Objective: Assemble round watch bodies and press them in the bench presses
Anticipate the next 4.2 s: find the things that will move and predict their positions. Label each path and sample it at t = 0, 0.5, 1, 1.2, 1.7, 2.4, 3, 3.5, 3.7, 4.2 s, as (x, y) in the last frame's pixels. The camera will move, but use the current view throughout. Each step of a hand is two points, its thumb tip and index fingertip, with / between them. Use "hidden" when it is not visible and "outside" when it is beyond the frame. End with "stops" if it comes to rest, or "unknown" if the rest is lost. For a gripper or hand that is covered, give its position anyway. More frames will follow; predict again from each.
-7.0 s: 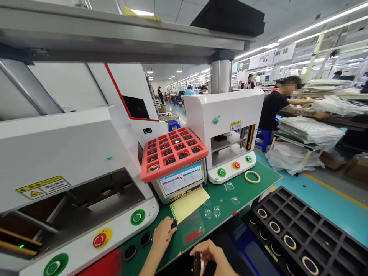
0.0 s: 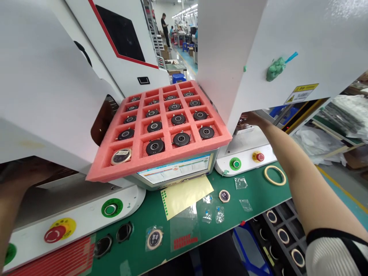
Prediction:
rose-gold round watch body: (154, 238) (154, 238) (159, 232) (160, 231) (162, 227) outside outside outside outside outside
rose-gold round watch body: (244, 118) (241, 122) (243, 126) (243, 126) (243, 126) hidden hidden hidden hidden hidden

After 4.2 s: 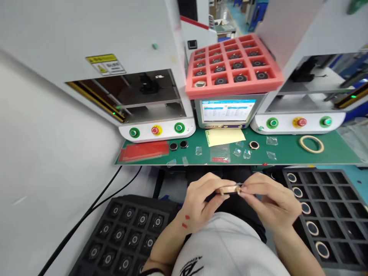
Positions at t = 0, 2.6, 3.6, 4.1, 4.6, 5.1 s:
rose-gold round watch body: (254, 145) (254, 145) (254, 145) (251, 143) (240, 165) (235, 177)
left hand: (226, 196)/(235, 185) (236, 35)/(232, 34) (247, 104)/(256, 92) (225, 172)/(231, 170) (235, 164)/(243, 164) (236, 181)/(237, 175)
right hand: (239, 193)/(240, 194) (234, 174)/(235, 172) (247, 158)/(245, 162) (249, 140)/(253, 138) (244, 175)/(245, 155) (247, 181)/(250, 179)

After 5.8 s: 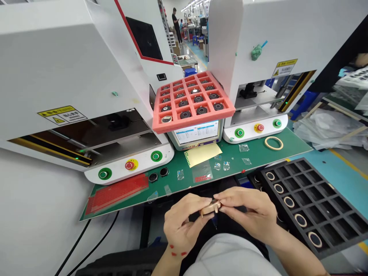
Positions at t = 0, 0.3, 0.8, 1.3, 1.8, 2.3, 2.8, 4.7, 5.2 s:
rose-gold round watch body: (210, 208) (211, 204) (189, 189) (191, 185) (205, 194) (212, 208) (210, 209) (341, 228) hidden
clear protective film with blue tab: (226, 166) (226, 166) (226, 166) (227, 166) (229, 166) (209, 202) (211, 208) hidden hidden
left hand: (211, 214)/(211, 205) (209, 207)/(209, 199) (190, 193)/(188, 187) (194, 183)/(193, 182) (209, 191)/(211, 190) (205, 182)/(218, 209) (214, 192)/(214, 212) (217, 205)/(214, 205) (209, 215)/(212, 215)
right hand: (221, 209)/(221, 207) (225, 204)/(222, 208) (189, 228)/(195, 226) (227, 171)/(225, 170) (228, 165)/(228, 168) (222, 207)/(217, 209) (223, 215)/(219, 213) (339, 223)/(339, 225) unknown

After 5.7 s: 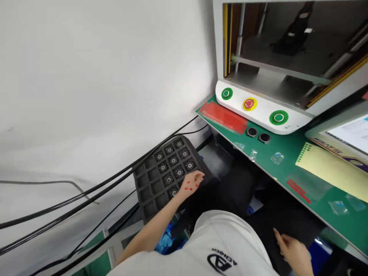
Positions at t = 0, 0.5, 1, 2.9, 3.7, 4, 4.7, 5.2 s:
black round watch body: (190, 166) (190, 166) (190, 170) (192, 168) (191, 164) (257, 169) (307, 177) (307, 177)
black round watch body: hidden (195, 179) (193, 174) (191, 167) (189, 163) (253, 167) (281, 162) (334, 245)
left hand: (204, 175)/(204, 177) (196, 181)/(197, 178) (200, 175)/(197, 172) (192, 170)/(193, 167) (194, 164)/(190, 162) (253, 172)/(253, 164) (285, 170)/(284, 157) (332, 251)/outside

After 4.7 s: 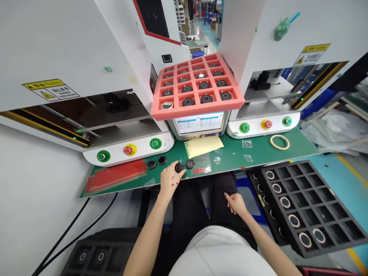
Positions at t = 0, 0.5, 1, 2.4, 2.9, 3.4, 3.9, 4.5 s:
black round watch body: (179, 167) (196, 196) (202, 212) (189, 190) (203, 223) (202, 223) (190, 200) (187, 208)
left hand: (184, 170)/(179, 162) (200, 199)/(201, 182) (200, 233)/(204, 195) (197, 200)/(185, 177) (206, 237)/(204, 206) (205, 238)/(206, 208) (185, 207)/(198, 189) (187, 198)/(195, 204)
right hand: (223, 193)/(227, 205) (199, 199)/(197, 192) (206, 212)/(202, 205) (198, 223)/(200, 229) (203, 230)/(211, 231) (203, 237)/(212, 231) (222, 195)/(225, 199) (199, 205)/(196, 196)

